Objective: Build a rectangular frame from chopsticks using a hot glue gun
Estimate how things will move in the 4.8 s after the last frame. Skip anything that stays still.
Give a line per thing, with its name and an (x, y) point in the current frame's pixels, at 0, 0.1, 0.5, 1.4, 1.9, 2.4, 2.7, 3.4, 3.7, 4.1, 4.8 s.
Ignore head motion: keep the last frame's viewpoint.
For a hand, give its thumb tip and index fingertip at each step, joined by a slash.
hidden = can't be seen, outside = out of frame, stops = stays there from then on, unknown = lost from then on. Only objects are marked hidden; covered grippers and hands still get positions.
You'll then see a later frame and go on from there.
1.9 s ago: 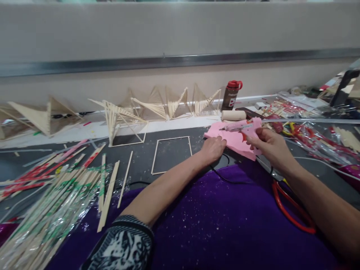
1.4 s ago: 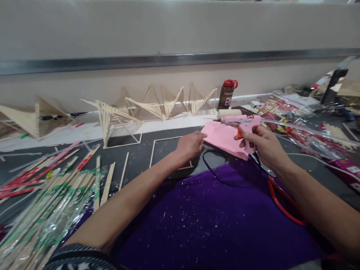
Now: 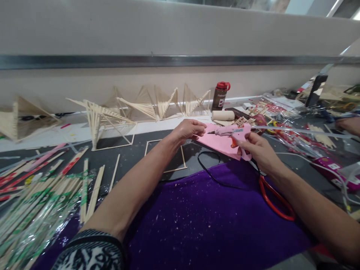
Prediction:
pink hot glue gun: (236, 134) (236, 135) (234, 137) (243, 132) (221, 144) (209, 157) (210, 156) (210, 158) stops
folded pink paper pad: (220, 142) (220, 142) (220, 143) (208, 139) stops
left hand: (206, 130)/(206, 129) (208, 130)/(208, 130) (210, 137)/(209, 137) (208, 123)/(209, 122) (173, 155)/(180, 154) (173, 170)/(176, 169) (181, 161)/(186, 162) (185, 158)/(186, 159) stops
right hand: (238, 141)/(237, 141) (236, 142)/(236, 142) (234, 144)/(235, 144) (242, 142)/(244, 141) (222, 154)/(219, 150) (209, 164)/(212, 164) (210, 164)/(211, 163) (210, 167)/(217, 172) (212, 168)/(218, 171) (212, 168)/(218, 172) (212, 172)/(218, 174)

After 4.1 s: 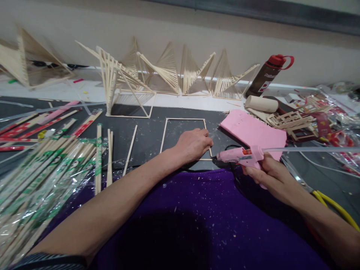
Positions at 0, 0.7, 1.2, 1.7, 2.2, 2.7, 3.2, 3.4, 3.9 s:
pink hot glue gun: (246, 156) (247, 158) (246, 159) (249, 159) (248, 158) (248, 158) (264, 146) (266, 142) (273, 133)
right hand: (248, 169)/(252, 173) (248, 173)/(254, 176) (248, 174)/(247, 172) (249, 173)/(247, 170) (249, 173)/(248, 170) (249, 173)/(250, 173) (262, 157)/(254, 154) (265, 150)/(261, 149) (276, 137)/(273, 135)

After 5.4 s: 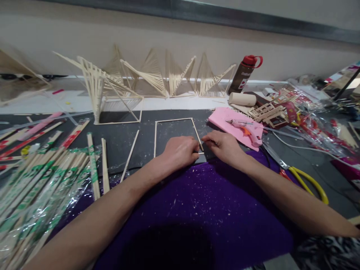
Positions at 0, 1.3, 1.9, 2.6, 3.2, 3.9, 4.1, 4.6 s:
right hand: (209, 143)/(202, 143) (202, 146)/(197, 147) (203, 147)/(197, 148) (203, 150)/(200, 151) (203, 149)/(199, 151) (203, 151)/(200, 152) (203, 151)/(200, 153) (208, 143)/(202, 143)

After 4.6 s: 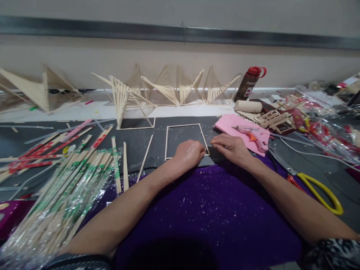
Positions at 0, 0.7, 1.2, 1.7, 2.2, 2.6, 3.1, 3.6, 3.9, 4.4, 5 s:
pink hot glue gun: (255, 134) (255, 134) (255, 134) (255, 134) (255, 134) (253, 133) (252, 133) (260, 123) (269, 114) (266, 109) (306, 52)
left hand: (204, 152)/(202, 154) (159, 153)/(164, 151) (163, 159)/(169, 158) (164, 158)/(169, 159) (166, 155)/(167, 155) stops
right hand: (215, 147)/(209, 147) (195, 158)/(192, 159) (180, 160)/(179, 162) (181, 161)/(179, 164) (181, 158)/(182, 158) (255, 132)/(253, 134) (259, 140)/(259, 143) (266, 130)/(266, 125) (273, 124)/(274, 120) (266, 122)/(269, 120) (290, 89)/(290, 85)

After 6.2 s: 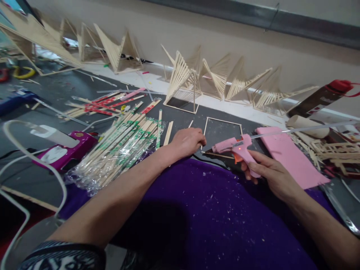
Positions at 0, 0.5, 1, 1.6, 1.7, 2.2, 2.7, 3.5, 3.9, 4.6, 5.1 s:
pink hot glue gun: (239, 148) (247, 145) (246, 148) (235, 150) (235, 150) (233, 149) (233, 149) (232, 150) (233, 150) (236, 150) (289, 129)
right hand: (248, 165)/(239, 155) (252, 164)/(250, 160) (246, 169)/(243, 159) (238, 166)/(236, 163) (237, 165)/(235, 164) (234, 165)/(237, 168) (233, 165)/(238, 169) (232, 166)/(237, 171) (232, 167)/(236, 171) (235, 165)/(234, 167) (287, 147)/(285, 142)

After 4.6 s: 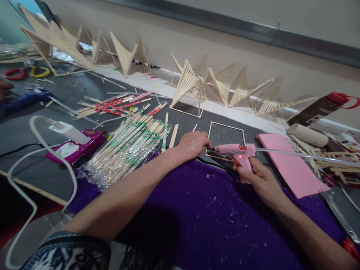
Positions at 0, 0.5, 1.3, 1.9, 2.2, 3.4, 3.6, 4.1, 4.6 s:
pink hot glue gun: (240, 153) (291, 134) (310, 149) (298, 151) (291, 154) stops
right hand: (240, 168)/(238, 169) (290, 151)/(288, 147) (322, 153)/(315, 157) (305, 169)/(298, 156) (306, 165)/(306, 156) (218, 154)/(217, 157) (218, 154)/(217, 156) (234, 148)/(227, 147) (252, 165)/(248, 159)

